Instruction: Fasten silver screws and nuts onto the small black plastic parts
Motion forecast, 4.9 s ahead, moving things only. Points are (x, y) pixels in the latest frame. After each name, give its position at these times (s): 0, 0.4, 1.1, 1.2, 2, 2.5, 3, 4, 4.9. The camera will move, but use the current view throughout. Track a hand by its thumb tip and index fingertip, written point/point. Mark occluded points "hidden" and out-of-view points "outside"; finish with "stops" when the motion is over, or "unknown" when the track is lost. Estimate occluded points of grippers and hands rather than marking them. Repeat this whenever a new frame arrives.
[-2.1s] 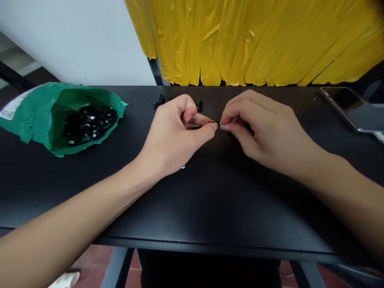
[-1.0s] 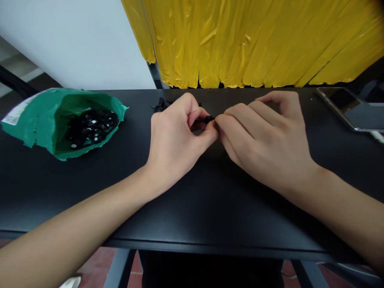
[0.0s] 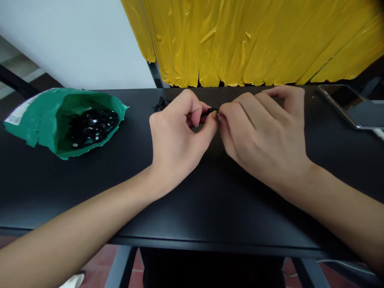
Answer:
small black plastic part with silver screw: (210, 111) (211, 97) (225, 96) (226, 97) (212, 107) (221, 105) (226, 111) (219, 117) (217, 131)
left hand: (212, 117)/(196, 130) (212, 104)/(203, 128) (224, 111)/(203, 150) (223, 113)/(199, 150) (211, 113)/(195, 111) (215, 108)/(200, 111) (219, 116)/(213, 112) (220, 123)/(212, 129) (217, 122)/(214, 131)
right hand: (228, 118)/(223, 127) (230, 102)/(223, 109) (233, 104)/(245, 125) (237, 107)/(242, 131) (210, 111)/(215, 105) (215, 114)/(212, 102) (220, 119)/(215, 108) (216, 127)/(216, 119) (220, 137)/(225, 144)

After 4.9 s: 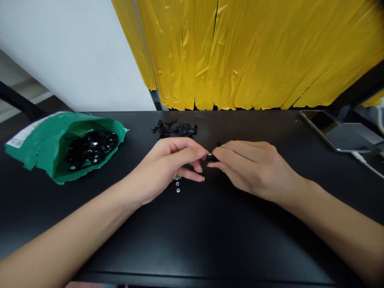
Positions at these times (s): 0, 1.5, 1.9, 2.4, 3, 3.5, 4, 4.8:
left hand: (211, 152)/(208, 159) (205, 159)/(207, 163) (204, 159)/(207, 162) (203, 163)/(206, 164) (205, 162)/(206, 166) (205, 163)/(207, 168) (205, 160)/(207, 163) (208, 155)/(208, 161)

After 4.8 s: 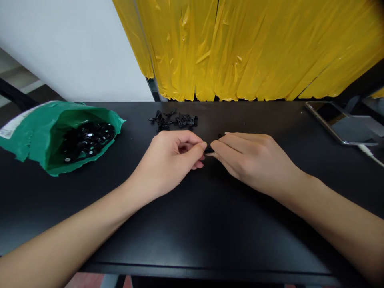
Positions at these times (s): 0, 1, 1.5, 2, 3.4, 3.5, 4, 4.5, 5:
small black plastic part with silver screw: (209, 149) (209, 149) (208, 150) (208, 151) (208, 140) (208, 140) (205, 141) (208, 146) (208, 142)
left hand: (208, 147)/(209, 153) (204, 149)/(209, 153) (204, 149)/(208, 154) (205, 152)/(208, 154) (206, 142)/(205, 131) (206, 144)/(207, 127) (203, 148)/(207, 140) (208, 156)/(207, 144) (204, 149)/(204, 144)
right hand: (217, 151)/(225, 161) (219, 150)/(223, 161) (222, 148)/(222, 161) (221, 148)/(221, 161) (215, 148)/(214, 147) (216, 146)/(215, 147) (215, 146)/(210, 135) (216, 153)/(208, 145) (209, 149)/(208, 157)

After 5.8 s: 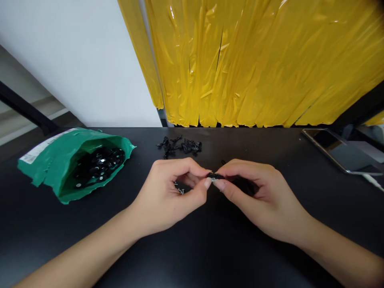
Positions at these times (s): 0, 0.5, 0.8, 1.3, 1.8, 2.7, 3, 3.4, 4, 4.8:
small black plastic part with silver screw: (214, 176) (215, 175) (219, 174) (215, 174) (211, 175) (212, 168) (213, 167) (212, 169) (208, 171) (213, 173)
left hand: (212, 181)/(212, 184) (212, 182)/(214, 181) (221, 176)/(222, 171) (214, 167)/(215, 170) (212, 166)/(207, 170) (207, 174)/(212, 164) (206, 173)/(210, 166) (209, 175)/(212, 169) (209, 179)/(213, 182) (209, 182)/(213, 183)
right hand: (215, 185)/(214, 190) (217, 183)/(213, 185) (222, 184)/(224, 189) (208, 189)/(219, 183) (211, 184)/(215, 179) (215, 175)/(218, 179) (218, 175)/(218, 178) (224, 174)/(222, 179) (226, 176)/(217, 175) (222, 181)/(217, 181)

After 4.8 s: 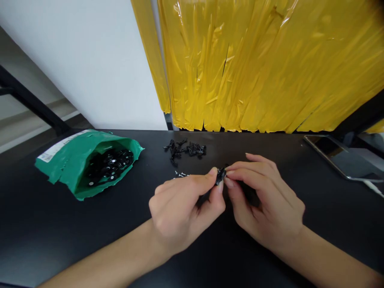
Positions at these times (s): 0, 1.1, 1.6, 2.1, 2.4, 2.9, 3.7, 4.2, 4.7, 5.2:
small black plastic part with silver screw: (220, 174) (217, 165) (224, 174) (223, 172) (222, 172) (223, 172) (225, 166) (227, 170) (233, 180) (235, 177)
left hand: (217, 182)/(221, 183) (216, 167)/(217, 172) (223, 168)/(218, 179) (222, 166)/(221, 184) (224, 168)/(226, 184) (223, 168)/(228, 183) (225, 164)/(231, 175) (226, 165)/(225, 168) (233, 173)/(226, 175) (232, 171)/(235, 181)
right hand: (228, 182)/(225, 181) (222, 176)/(218, 160) (219, 184)/(221, 186) (231, 176)/(222, 177) (232, 177)/(221, 175) (226, 177)/(222, 171) (225, 172)/(223, 164) (227, 175)/(230, 165) (235, 170)/(226, 196) (245, 164)/(236, 196)

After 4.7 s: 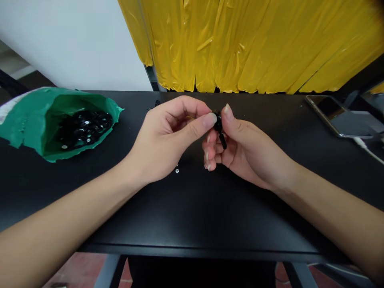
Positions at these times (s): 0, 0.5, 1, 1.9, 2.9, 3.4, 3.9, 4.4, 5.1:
small black plastic part with silver screw: (219, 126) (221, 119) (223, 117) (220, 117) (214, 124) (224, 113) (217, 121) (219, 116) (213, 121)
left hand: (220, 119)/(212, 122) (219, 115)/(221, 124) (228, 116)/(219, 118) (226, 104)/(221, 122) (218, 111)/(213, 125) (223, 121)/(217, 104) (216, 113)/(216, 125) (217, 120)/(217, 104) (213, 109)/(211, 126)
right hand: (222, 109)/(210, 145) (235, 95)/(222, 143) (225, 101)/(222, 142) (220, 105)/(217, 141) (217, 115)/(212, 146) (224, 105)/(220, 138) (218, 116)/(216, 144) (221, 114)/(219, 137) (219, 113)/(205, 138)

